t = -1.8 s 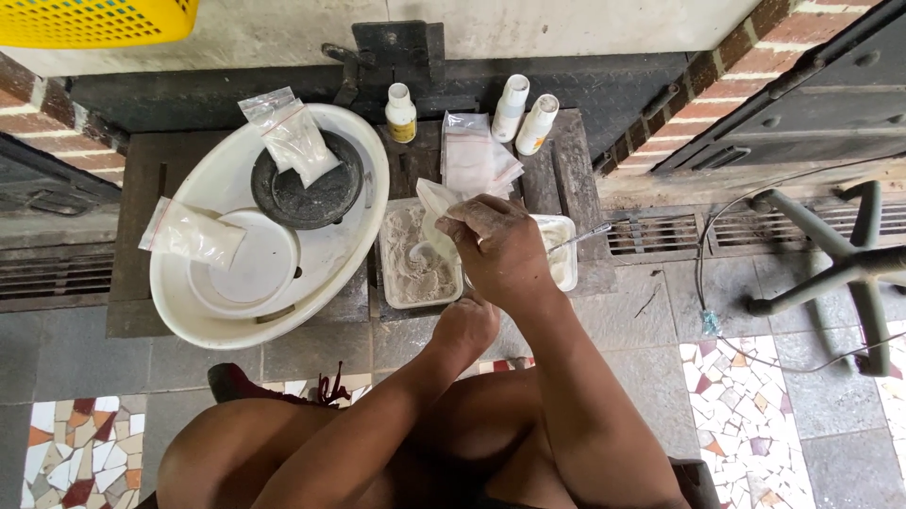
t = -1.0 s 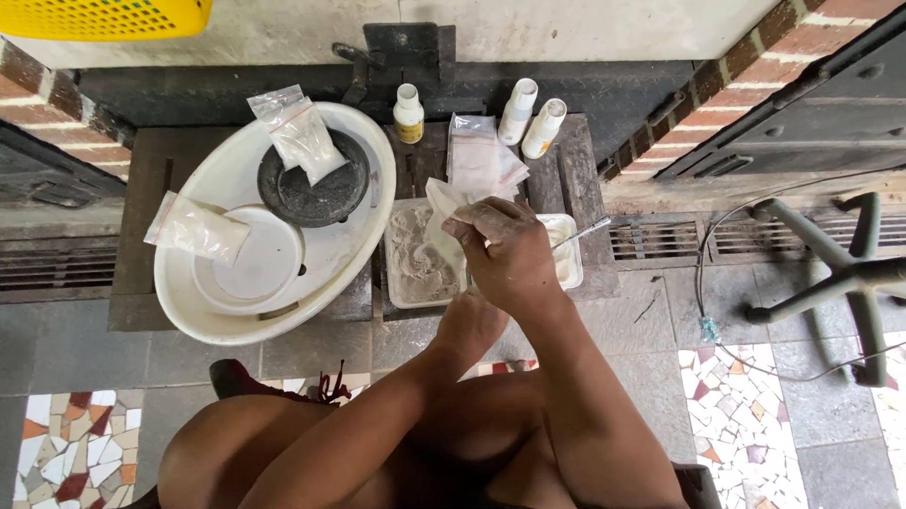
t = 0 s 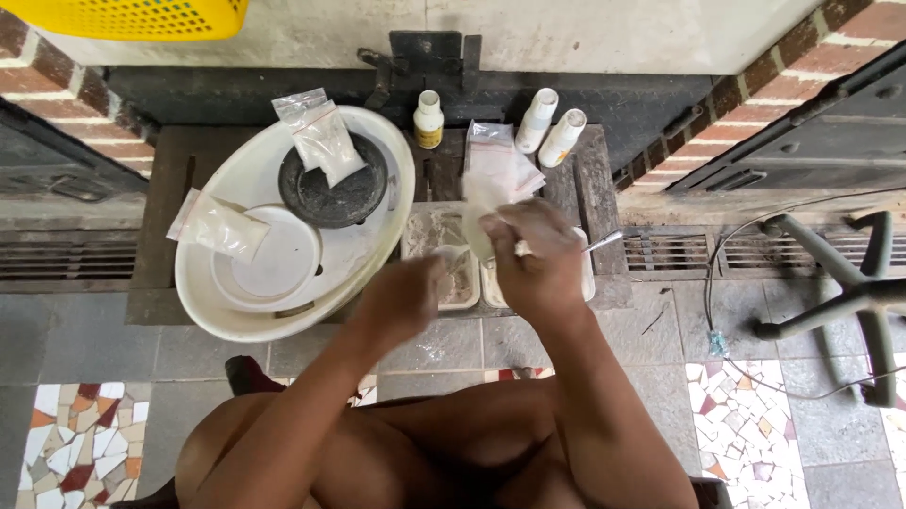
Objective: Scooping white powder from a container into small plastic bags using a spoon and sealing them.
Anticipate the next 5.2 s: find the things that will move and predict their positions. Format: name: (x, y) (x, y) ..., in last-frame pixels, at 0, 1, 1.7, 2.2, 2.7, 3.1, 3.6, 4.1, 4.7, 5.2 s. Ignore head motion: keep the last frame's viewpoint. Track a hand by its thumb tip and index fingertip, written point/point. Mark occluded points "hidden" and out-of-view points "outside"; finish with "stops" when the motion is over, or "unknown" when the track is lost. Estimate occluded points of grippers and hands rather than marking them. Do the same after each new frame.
clear zip bag with powder: (483, 215) (435, 231) (409, 218) (400, 210) (395, 202) (394, 196) (394, 197) (395, 201) (410, 218) (417, 219)
white plastic spoon: (457, 253) (457, 253) (457, 253) (448, 242) (435, 235) (435, 217) (438, 221) (481, 199) (502, 178) (465, 176)
left hand: (435, 288)/(444, 280) (382, 215)/(404, 218) (343, 200)/(366, 209) (335, 192)/(358, 203) (331, 188)/(357, 196) (330, 191)/(363, 195) (331, 187)/(362, 192) (330, 182)/(358, 187) (349, 193)/(373, 204) (355, 192)/(382, 202)
right hand: (484, 222)/(487, 218) (452, 231)/(470, 233) (487, 239)/(502, 222) (488, 244)/(499, 229) (457, 236)/(459, 234) (470, 225)/(467, 219) (480, 219)/(475, 218) (558, 192)/(538, 203) (590, 187)/(565, 198) (542, 211)/(530, 230)

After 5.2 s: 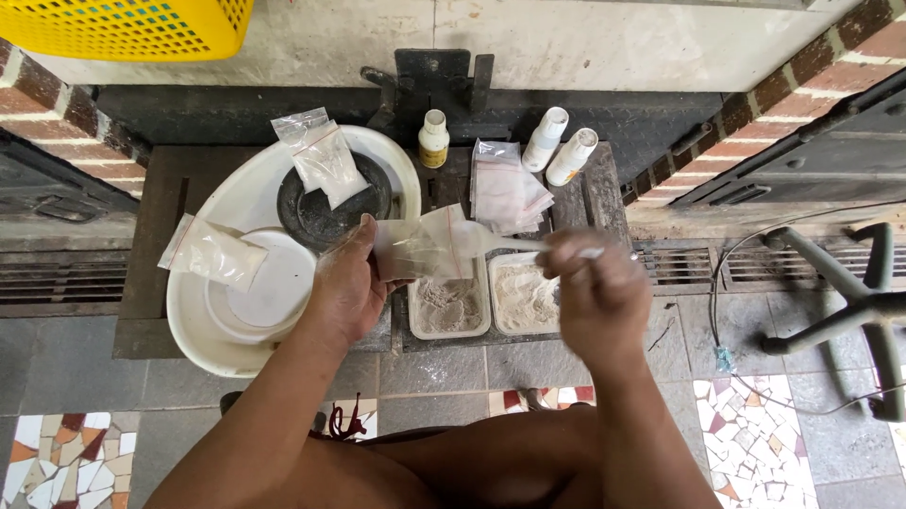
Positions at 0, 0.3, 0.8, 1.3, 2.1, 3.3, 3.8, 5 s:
clear zip bag with powder: (423, 246) (417, 244) (389, 215) (398, 220) (403, 226) (403, 227) (405, 237) (411, 237)
white plastic spoon: (518, 245) (518, 247) (463, 292) (464, 289) (476, 288) (490, 264) (547, 237) (541, 236)
left hand: (358, 218)/(386, 228) (351, 220)/(380, 226) (316, 199)/(348, 204) (326, 202)/(357, 208) (332, 205)/(365, 212) (331, 204)/(364, 213) (344, 209)/(369, 222) (345, 215)/(391, 223)
right hand: (565, 246)/(552, 265) (575, 254)/(554, 265) (479, 278)/(469, 283) (487, 273)/(474, 281) (497, 271)/(481, 278) (507, 251)/(501, 254) (610, 218)/(588, 228) (609, 240)/(579, 243)

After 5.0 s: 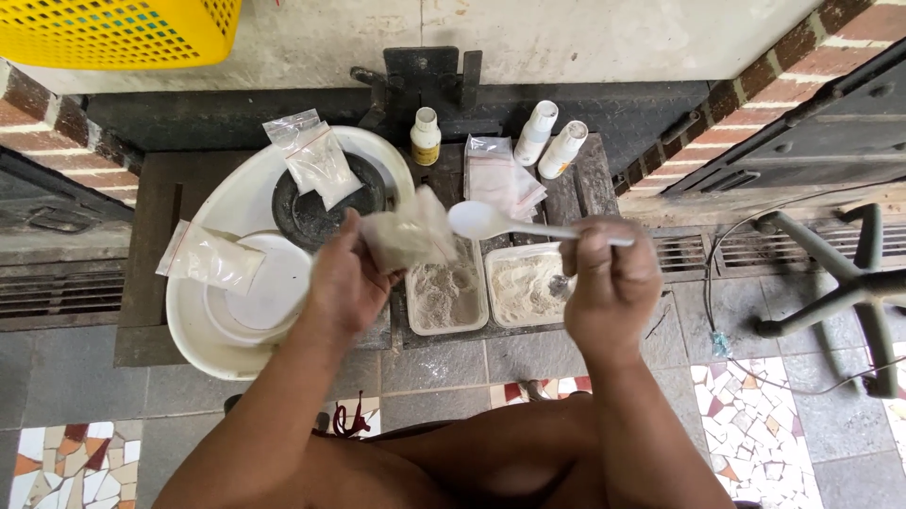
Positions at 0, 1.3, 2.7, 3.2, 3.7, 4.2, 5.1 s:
clear zip bag with powder: (408, 235) (387, 218) (428, 253) (431, 248) (381, 215) (388, 215) (413, 246)
white plastic spoon: (535, 228) (467, 256) (534, 230) (505, 240) (458, 248) (455, 249) (531, 222)
left hand: (341, 215)/(387, 222) (312, 197)/(357, 197) (372, 217)/(404, 233) (372, 216)/(418, 231) (309, 189)/(363, 201) (314, 190)/(369, 201) (357, 200)/(398, 225)
right hand: (601, 229)/(572, 234) (484, 247)/(477, 246) (586, 209)/(566, 223) (545, 238)/(525, 241) (467, 244)/(461, 241) (478, 237)/(470, 237) (599, 205)/(578, 215)

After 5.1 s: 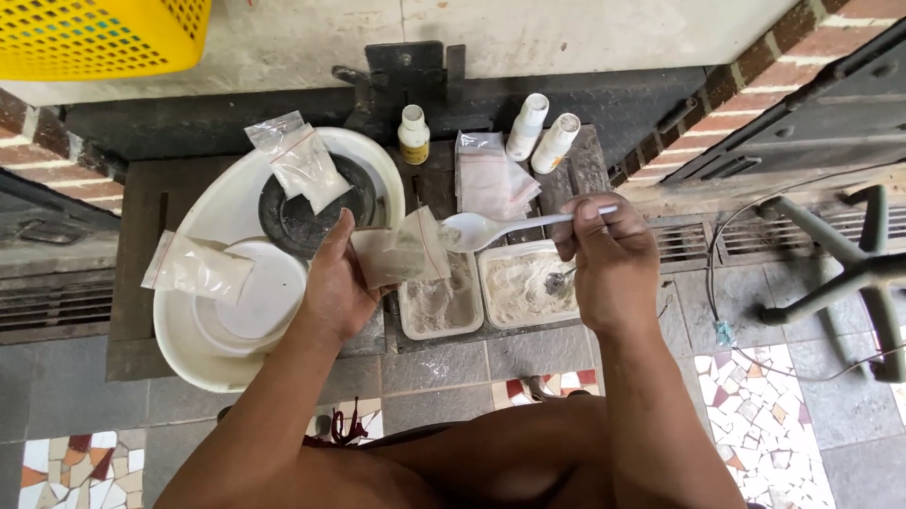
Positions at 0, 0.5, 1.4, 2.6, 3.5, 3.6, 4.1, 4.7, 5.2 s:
clear zip bag with powder: (402, 250) (408, 256) (381, 234) (385, 240) (416, 257) (417, 257) (398, 248) (372, 233) (379, 235)
white plastic spoon: (521, 223) (515, 228) (471, 243) (524, 237) (477, 250) (466, 256) (497, 231) (461, 280) (457, 290)
left hand: (342, 205)/(386, 229) (346, 211)/(393, 233) (303, 198)/(360, 217) (317, 196)/(368, 218) (349, 210)/(399, 235) (349, 210)/(400, 235) (332, 206)/(386, 226) (292, 190)/(354, 213) (303, 193)/(361, 214)
right hand: (591, 204)/(569, 214) (569, 211)/(548, 226) (497, 242)/(485, 236) (597, 215)/(575, 223) (507, 252)/(493, 257) (483, 262)/(471, 263) (560, 238)/(537, 240) (484, 267)/(471, 264) (479, 277)/(461, 281)

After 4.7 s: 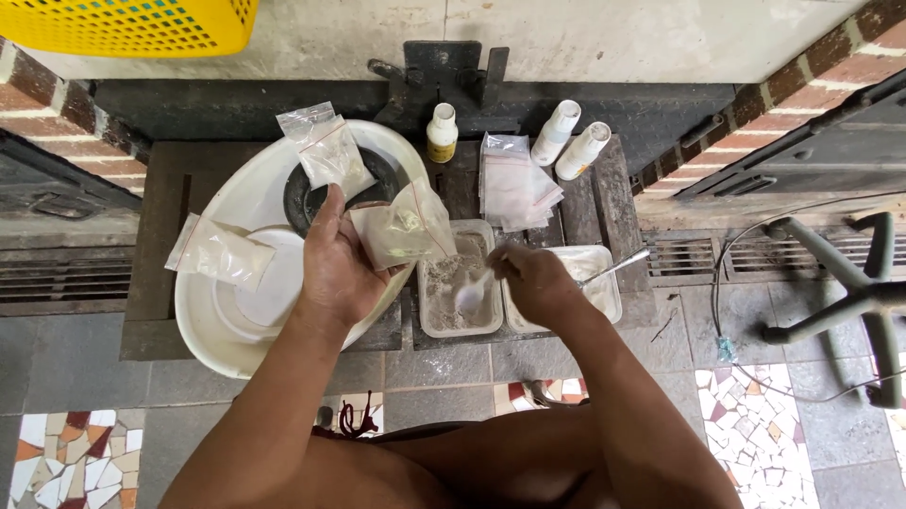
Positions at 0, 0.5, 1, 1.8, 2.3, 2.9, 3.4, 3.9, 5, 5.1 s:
clear zip bag with powder: (405, 228) (410, 231) (414, 234) (413, 234) (414, 235) (416, 236) (413, 236) (415, 238) (422, 249) (422, 250)
white plastic spoon: (483, 280) (479, 290) (488, 260) (498, 268) (493, 268) (493, 268) (484, 279) (489, 273) (547, 232) (546, 232)
left hand: (330, 181)/(388, 207) (339, 184)/(393, 208) (342, 186)/(396, 210) (343, 185)/(398, 210) (345, 188)/(396, 211) (350, 189)/(401, 211) (347, 191)/(397, 211) (350, 193)/(397, 213) (372, 200)/(409, 224) (373, 200)/(408, 224)
right hand: (506, 268)/(493, 264) (503, 279)/(483, 281) (500, 255)/(496, 253) (516, 250)/(511, 256) (513, 250)/(504, 255) (519, 246)/(508, 250) (499, 262)/(493, 267) (511, 256)/(498, 260) (606, 212)/(585, 221) (605, 212)/(584, 221)

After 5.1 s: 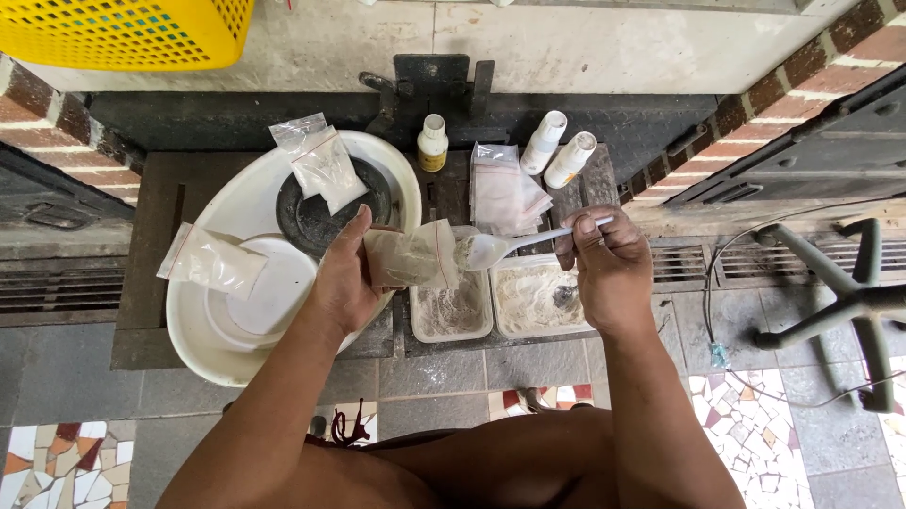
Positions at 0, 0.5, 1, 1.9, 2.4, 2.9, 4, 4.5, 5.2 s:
clear zip bag with powder: (412, 256) (417, 256) (433, 254) (403, 240) (403, 240) (407, 243) (412, 248) (419, 257) (435, 260)
white plastic spoon: (532, 238) (529, 237) (499, 251) (544, 234) (483, 263) (473, 273) (491, 269) (543, 236) (503, 252)
left hand: (363, 208)/(398, 231) (365, 209)/(400, 232) (378, 212)/(414, 236) (348, 207)/(388, 229) (348, 201)/(383, 228) (354, 197)/(386, 227) (359, 204)/(393, 228) (370, 207)/(402, 235) (382, 210)/(419, 239)
right hand: (589, 217)/(569, 226) (581, 216)/(563, 226) (524, 254)/(516, 255) (616, 234)/(588, 245) (506, 248)/(496, 249) (491, 268)/(484, 274) (532, 248)/(514, 252) (604, 213)/(583, 224) (536, 255)/(527, 276)

